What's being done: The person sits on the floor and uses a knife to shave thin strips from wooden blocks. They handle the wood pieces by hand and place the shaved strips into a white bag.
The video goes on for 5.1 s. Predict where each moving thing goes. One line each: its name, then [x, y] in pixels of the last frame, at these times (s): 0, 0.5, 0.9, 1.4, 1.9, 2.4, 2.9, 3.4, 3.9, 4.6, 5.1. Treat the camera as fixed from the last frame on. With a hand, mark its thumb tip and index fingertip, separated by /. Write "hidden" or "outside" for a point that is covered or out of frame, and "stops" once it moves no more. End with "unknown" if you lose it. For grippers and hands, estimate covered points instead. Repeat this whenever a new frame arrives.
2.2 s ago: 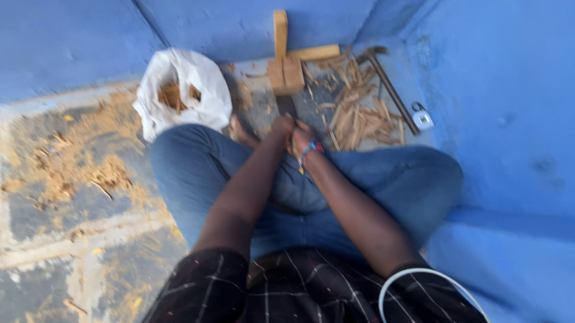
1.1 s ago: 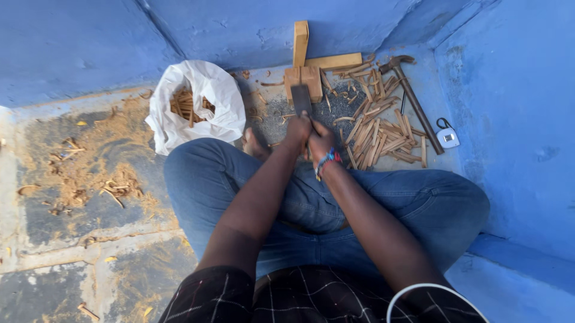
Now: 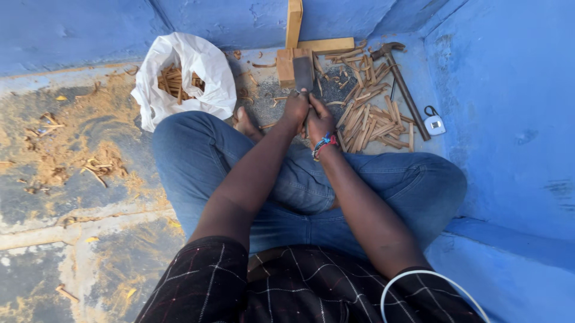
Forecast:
wide flat-bladed knife: [305, 85] [298, 85] [296, 70] [319, 84] [312, 93] [318, 88] [318, 84] [314, 88] [311, 92] [298, 96] [297, 92]
thin wooden strip: [293, 56] [293, 56] [293, 58] [292, 61] [291, 64] [286, 58] [293, 73] [293, 65] stops
left hand: [304, 87]/[310, 98] [299, 87]/[303, 97] [283, 70]/[286, 83] [295, 86]/[294, 79] [287, 70]/[290, 63] [288, 64]/[292, 61] [285, 62]/[291, 55] [295, 95]/[291, 80] [294, 86]/[292, 63] [298, 96]/[302, 106] [297, 92]/[299, 103]
right hand: [309, 105]/[307, 94] [304, 99]/[300, 93] [302, 88]/[302, 78] [318, 99]/[321, 89] [311, 105]/[314, 96] [315, 101]/[318, 92] [315, 98]/[318, 88] [312, 101]/[315, 92] [309, 106]/[311, 96] [303, 115]/[301, 106] [302, 109]/[299, 100]

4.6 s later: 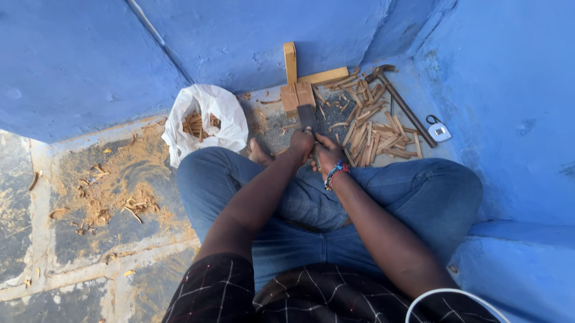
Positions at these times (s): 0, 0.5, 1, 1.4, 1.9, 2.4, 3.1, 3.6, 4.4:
wide flat-bladed knife: [309, 127] [308, 123] [323, 106] [330, 114] [317, 121] [311, 135] [309, 123] [307, 114] [332, 113]
left hand: [309, 127]/[315, 136] [308, 123]/[311, 133] [299, 114]/[296, 119] [296, 117]/[300, 111] [294, 115]/[298, 111] [293, 114]/[296, 101] [298, 110]/[300, 101] [309, 125]/[307, 108] [300, 118]/[307, 108]
right hand: [315, 143]/[312, 135] [314, 138]/[310, 130] [322, 127]/[325, 117] [328, 129]/[332, 120] [319, 136]/[320, 126] [315, 148]/[314, 139] [311, 138]/[310, 130] [314, 127]/[311, 123] [332, 126]/[335, 119]

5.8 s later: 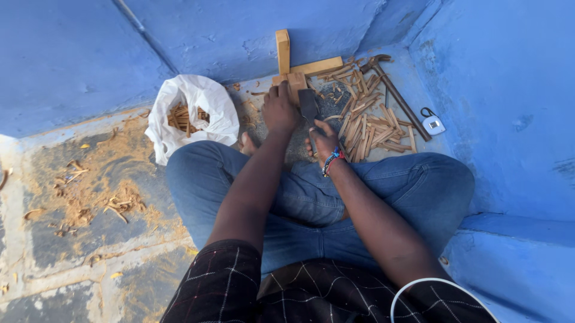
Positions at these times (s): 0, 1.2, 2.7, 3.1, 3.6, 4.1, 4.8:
wide flat-bladed knife: [311, 118] [301, 107] [328, 80] [352, 98] [364, 75] [367, 88] [334, 91]
thin wooden strip: [287, 81] [295, 80] [295, 80] [293, 76] [313, 82] [328, 82] [306, 78]
left hand: [291, 103]/[285, 87] [298, 102]/[308, 116] [299, 92]/[298, 98] [295, 89]/[291, 79] [311, 84]/[313, 79] [326, 84]/[317, 63] [295, 68]/[299, 63]
right hand: [310, 129]/[313, 121] [306, 127]/[303, 120] [326, 99]/[329, 95] [355, 111]/[357, 104] [354, 101]/[365, 90] [357, 101]/[364, 96] [330, 117]/[337, 98]

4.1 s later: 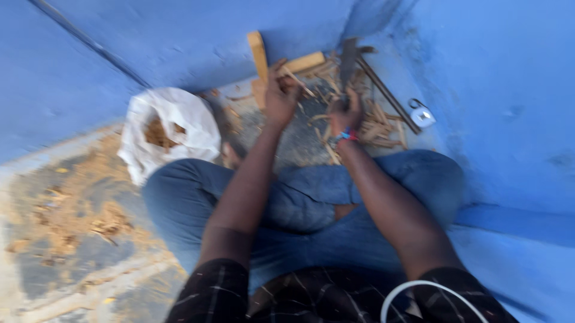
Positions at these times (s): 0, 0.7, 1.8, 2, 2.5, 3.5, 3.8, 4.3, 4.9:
wide flat-bladed knife: [345, 79] [306, 90] [288, 110] [292, 104] [296, 113] [279, 141] [276, 132] [273, 132] [273, 157]
thin wooden strip: [299, 82] [276, 80] [270, 80] [276, 81] hidden hidden hidden hidden hidden
thin wooden strip: hidden hidden hidden hidden hidden hidden hidden [383, 121] [302, 101]
left hand: [299, 83]/[286, 62] [264, 70]/[268, 63] [266, 71]/[274, 65] [274, 75]/[278, 69] [161, 105]/[163, 103] [350, 135]/[358, 127] [369, 136]/[373, 128] [377, 131]/[380, 115] [306, 91]/[303, 81]
right hand: [337, 95]/[344, 88] [306, 119]/[312, 96] [292, 129]/[290, 114] [297, 125]/[297, 111] [296, 132]/[296, 121] [282, 173]/[282, 156] [281, 165]/[283, 148] stops

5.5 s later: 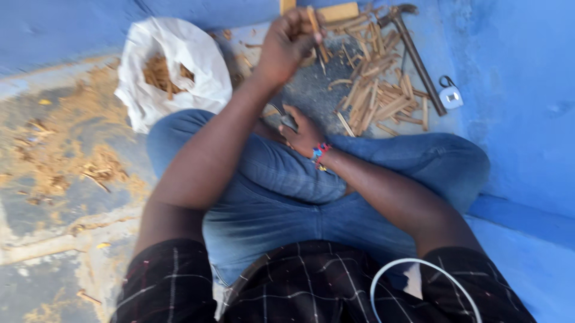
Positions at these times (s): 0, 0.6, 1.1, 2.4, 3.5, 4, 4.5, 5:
wide flat-bladed knife: [277, 112] [295, 87] [312, 66] [301, 73] [302, 76] [301, 76] [300, 77] [302, 81]
thin wooden strip: [318, 35] [293, 19] [278, 37] stops
left hand: [321, 34]/[320, 17] [301, 28]/[295, 24] [286, 41]/[270, 38] [282, 58]/[280, 54] [283, 63]/[287, 57] [285, 62]/[289, 54] [280, 58]/[283, 51] [281, 59]/[284, 49]
right hand: [280, 128]/[282, 106] [292, 114]/[300, 97] [303, 95]/[313, 81] [299, 98]/[303, 83] [299, 99]/[305, 85] stops

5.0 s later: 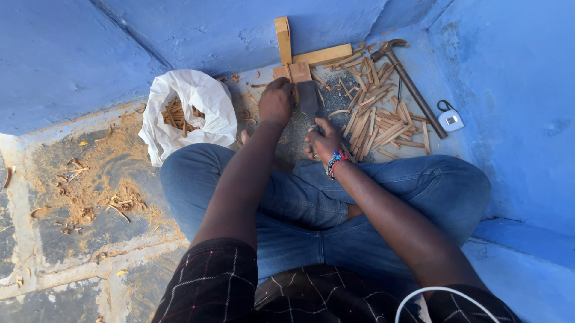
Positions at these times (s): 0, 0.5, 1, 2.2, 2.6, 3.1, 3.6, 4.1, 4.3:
wide flat-bladed knife: [311, 112] [312, 121] [307, 120] [301, 106] [301, 95] [298, 94] [328, 80] [313, 96] [311, 99]
left hand: [291, 94]/[293, 85] [286, 97]/[290, 84] [285, 96]/[292, 83] [299, 100]/[298, 82] [302, 101]/[300, 96] [298, 105]/[300, 94] [280, 94]/[279, 70] [282, 90]/[282, 84] [283, 91]/[282, 83]
right hand: [309, 130]/[313, 119] [317, 136]/[318, 127] [314, 136]/[313, 128] [307, 120]/[307, 108] [305, 113]/[304, 104] [302, 109]/[302, 100] [323, 101]/[332, 87] [311, 112]/[317, 100] [310, 114]/[314, 103]

